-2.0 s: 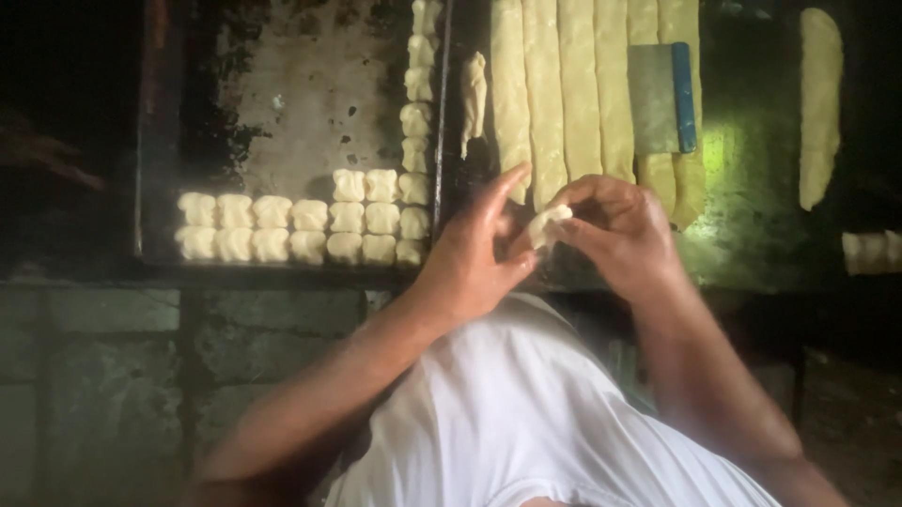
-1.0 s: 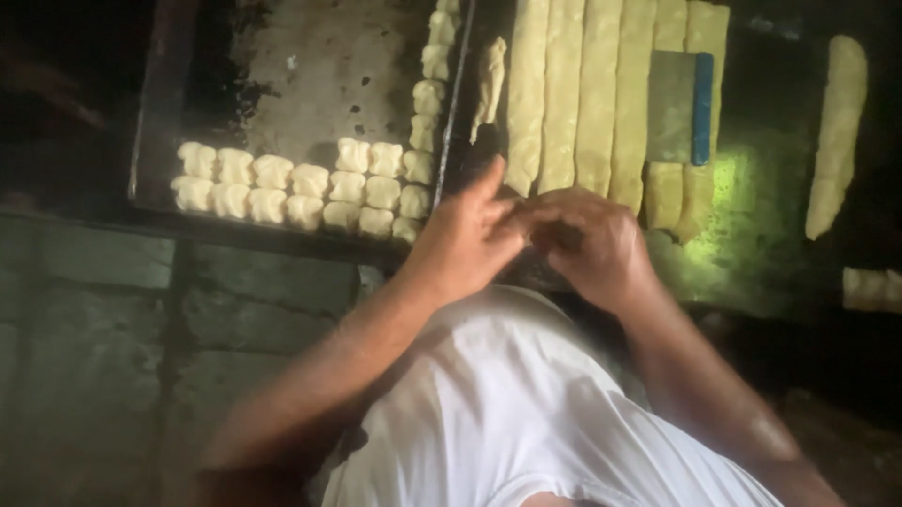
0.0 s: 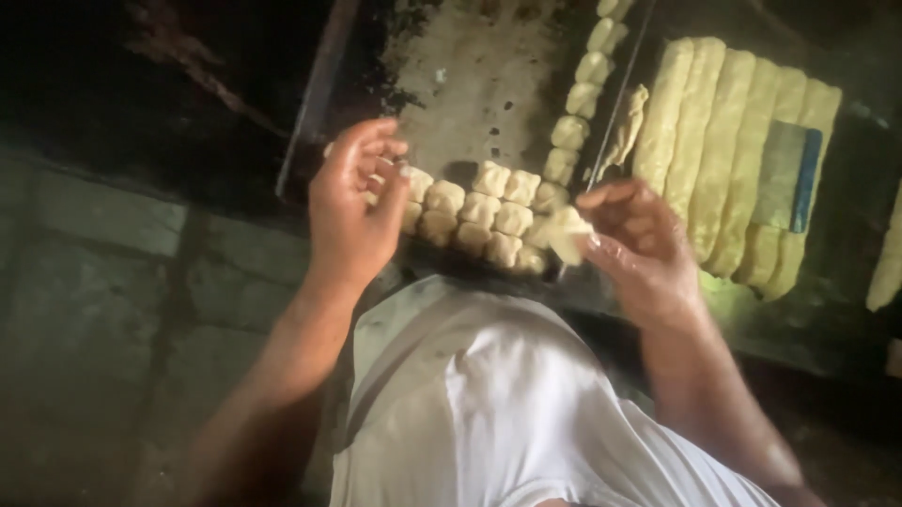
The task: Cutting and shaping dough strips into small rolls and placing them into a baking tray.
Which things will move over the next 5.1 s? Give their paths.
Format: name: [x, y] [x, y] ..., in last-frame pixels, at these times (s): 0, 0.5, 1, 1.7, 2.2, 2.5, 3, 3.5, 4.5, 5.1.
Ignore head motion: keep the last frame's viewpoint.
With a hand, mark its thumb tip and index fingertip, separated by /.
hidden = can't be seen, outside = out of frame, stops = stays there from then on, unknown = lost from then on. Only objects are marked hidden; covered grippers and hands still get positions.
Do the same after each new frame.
small dough piece: [567, 232] [452, 167] [460, 173] [431, 148] stops
small dough piece: [895, 358] hidden hidden [881, 363] [723, 319] [695, 272] [688, 251] [594, 231] [649, 242] [586, 237]
tiny dough scrap: hidden hidden hidden hidden hidden hidden hidden [668, 262] [532, 186] [532, 186]
left hand: [405, 172]/[393, 126] [448, 156]/[452, 141] [456, 157]/[460, 154] [638, 185]/[653, 160] [691, 322]/[697, 284] [661, 258]/[672, 262] [671, 279]/[652, 253] [563, 240]/[552, 239] [635, 243]/[642, 233] [570, 219]/[552, 145]
right hand: [583, 240]/[595, 204] [552, 189]/[546, 175] [793, 296]/[787, 289] [879, 366]/[897, 355] [706, 315]/[710, 291] [652, 305]/[680, 274] [667, 259]/[670, 236] [693, 277]/[698, 250] [633, 272]/[656, 260] [593, 235]/[599, 199]

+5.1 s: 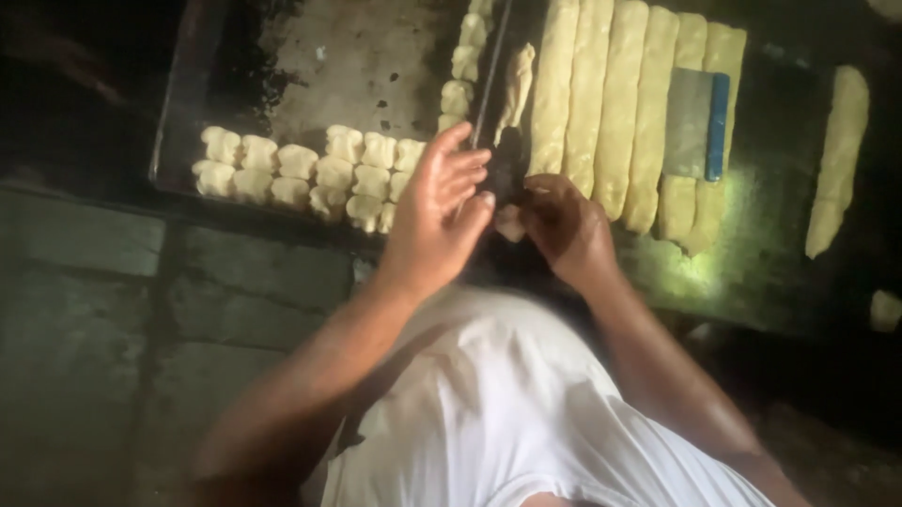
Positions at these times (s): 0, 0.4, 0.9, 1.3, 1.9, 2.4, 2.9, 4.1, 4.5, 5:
small dough piece: [510, 221] [527, 228] [304, 152] [307, 150] [318, 142] [314, 148] [310, 155] stops
small dough piece: [885, 311] [885, 311] [885, 311] [885, 311] [885, 311] [885, 311] [882, 342] [569, 234] [570, 244] [561, 227]
left hand: [487, 204]/[461, 129] [330, 183]/[309, 138] [261, 153]/[236, 110] [306, 149]/[312, 130] [318, 144]/[328, 123] [309, 128]/[312, 106] [507, 174]/[523, 141] [557, 252]/[545, 243] [555, 246]/[571, 224] [550, 232]/[554, 211]
right hand: [529, 219]/[531, 182] [529, 241]/[537, 207] [337, 179]/[338, 157] [376, 182]/[372, 163] [591, 222]/[587, 209] [713, 286]/[717, 270] [871, 360]/[890, 359] [577, 242]/[575, 217] [577, 244]/[584, 232] [555, 252]/[567, 244]

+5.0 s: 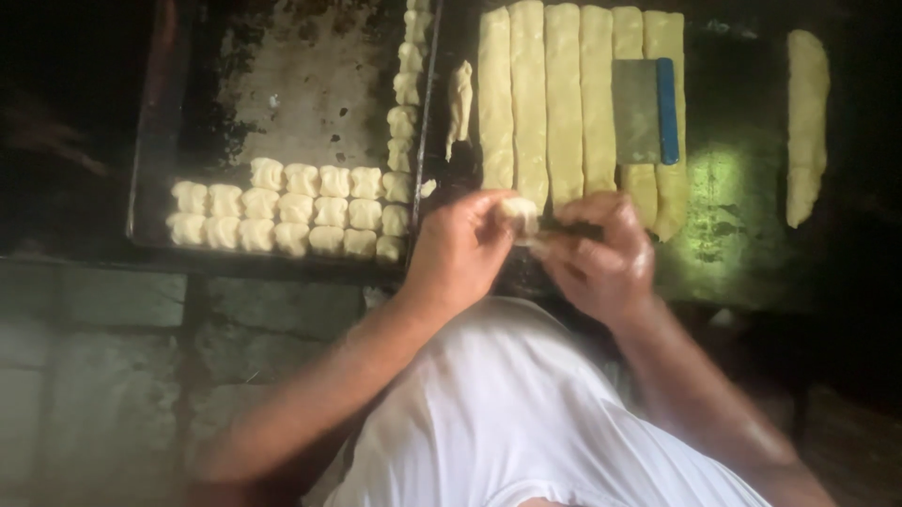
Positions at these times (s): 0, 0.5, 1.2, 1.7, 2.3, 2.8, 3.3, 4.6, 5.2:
small dough piece: [520, 215] [495, 253] [385, 210] [252, 188] [217, 178] [193, 142] stops
blue-handled dough scraper: [645, 111] [645, 111] [645, 111] [645, 111] [645, 111] [615, 105] [532, 42] stops
long dough strip: [672, 177] [672, 177] [672, 177] [672, 177] [672, 177] [672, 177] [627, 116] [681, 263] [770, 232]
left hand: [518, 222]/[520, 200] [439, 218]/[419, 153] [174, 241]/[135, 205] [198, 200]/[198, 182] [179, 170]/[190, 157] [258, 193]/[243, 159] [506, 198]/[503, 167] [528, 227]/[532, 232] [633, 226]/[610, 241]
right hand: [528, 241]/[537, 231] [505, 245]/[504, 233] [370, 234]/[380, 196] [354, 202]/[349, 195] [634, 150]/[628, 134] [618, 73]/[628, 51] [647, 45]/[659, 34] [855, 239]/[858, 217] outside

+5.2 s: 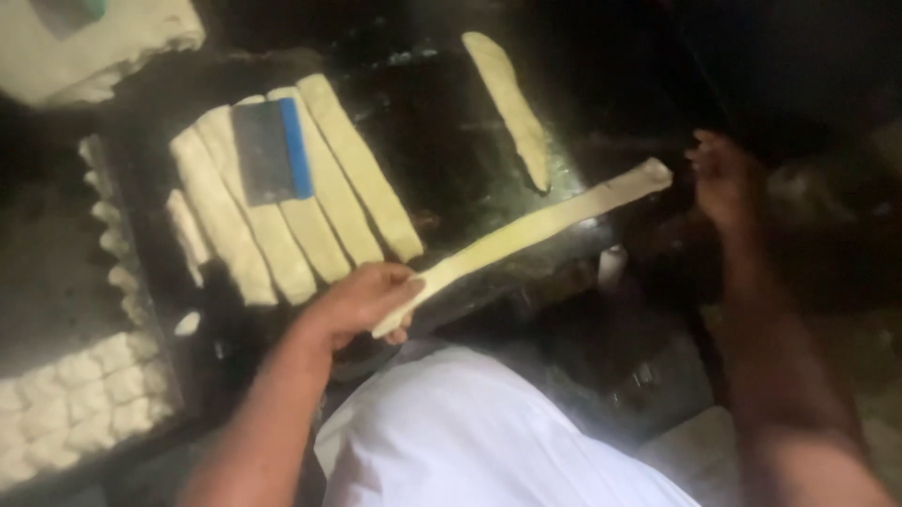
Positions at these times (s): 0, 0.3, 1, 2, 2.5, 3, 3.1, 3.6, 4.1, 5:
blue-handled dough scraper: [272, 151] [272, 151] [272, 151] [272, 151] [272, 151] [272, 151] [272, 151] [272, 151] [419, 239] [610, 234]
long dough strip: [524, 234] [526, 228] [527, 238] [542, 225] [552, 220] [556, 233] [545, 241] [572, 233] stops
left hand: [423, 283]/[420, 299] [439, 292]/[441, 294] [411, 304]/[390, 295] [311, 339]/[296, 331] [251, 407]/[230, 394] [231, 421]/[216, 410] [244, 407]/[229, 396] [253, 396]/[245, 388] [340, 372]/[333, 356] [406, 316]/[395, 310]
right hand: [714, 164]/[704, 154] [656, 199]/[666, 171] [523, 273]/[523, 233] [476, 311]/[464, 274] [439, 217]/[442, 200] [503, 301]/[493, 267] [490, 343]/[467, 298] [409, 188]/[419, 142] [416, 219]/[426, 172] [618, 214]/[629, 208]

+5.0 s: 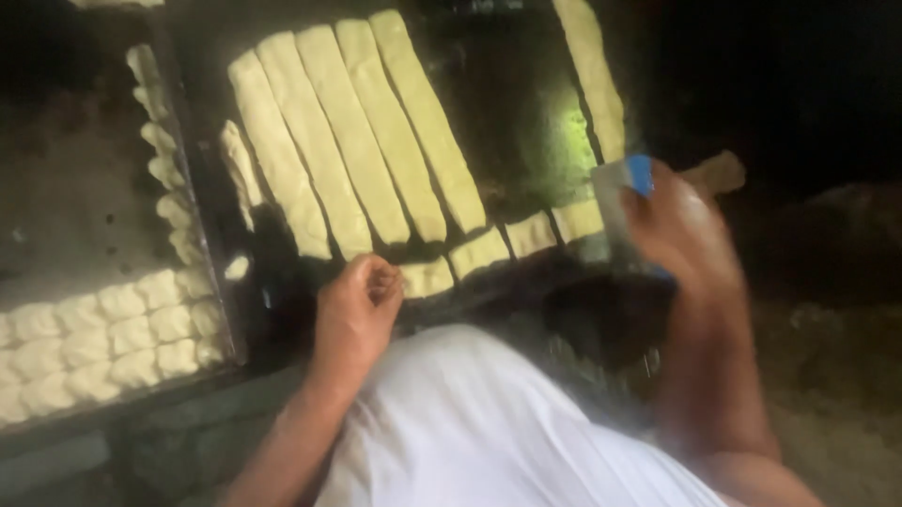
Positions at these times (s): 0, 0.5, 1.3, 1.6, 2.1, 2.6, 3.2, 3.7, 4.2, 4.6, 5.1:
blue-handled dough scraper: [627, 214] [731, 185] [410, 121] [354, 164] stops
small dough piece: [424, 277] [434, 283] [420, 286] [391, 313] [268, 320] [129, 361] [268, 310] [274, 317] [316, 315] [298, 308] [285, 344]
tiny dough scrap: [237, 268] [237, 268] [237, 268] [237, 268] [237, 268] [277, 318] hidden hidden hidden hidden hidden
left hand: [402, 279]/[391, 272] [406, 284]/[393, 279] [406, 293]/[399, 282] [374, 313]/[356, 305] [273, 327]/[289, 315] [166, 379]/[133, 348] [277, 313]/[287, 297] [267, 303]/[263, 290] [324, 340]/[299, 291] [328, 316]/[338, 292] [313, 323]/[269, 278]
right hand: [638, 194]/[650, 189] [705, 169]/[713, 159] [449, 94]/[466, 33] [418, 299]/[395, 281] [313, 363]/[292, 343] [290, 319]/[285, 311] [298, 286]/[290, 265] [356, 299]/[338, 301] [349, 287]/[341, 265] [363, 307]/[334, 305] [323, 337]/[277, 311]

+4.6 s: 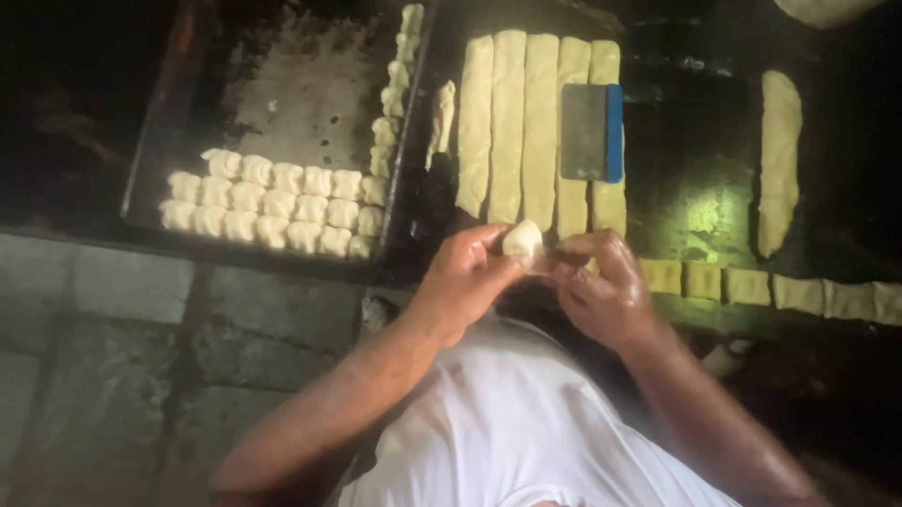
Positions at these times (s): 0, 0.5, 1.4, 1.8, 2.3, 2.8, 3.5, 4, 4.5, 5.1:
small dough piece: [523, 241] [493, 266] [422, 280] [138, 239] [212, 212] [241, 198] [233, 175] stops
small dough piece: [661, 277] [661, 277] [661, 277] [661, 277] [661, 277] [637, 279] [609, 280] [511, 238] [540, 248] [516, 241]
left hand: [524, 262]/[535, 247] [499, 264]/[475, 212] [178, 275]/[140, 247] [158, 269]/[120, 249] [228, 212]/[248, 199] [240, 196]/[255, 189] [454, 241]/[460, 205] [505, 254]/[525, 246] [526, 248]/[526, 249] [513, 257]/[526, 231]
right hand: [550, 270]/[540, 254] [508, 278]/[492, 237] [465, 261]/[463, 246] [235, 250]/[219, 207] [427, 243]/[421, 218] [581, 253]/[575, 236] [632, 289]/[632, 279] [522, 264]/[536, 236] [551, 237]/[548, 226] [546, 263]/[538, 246]

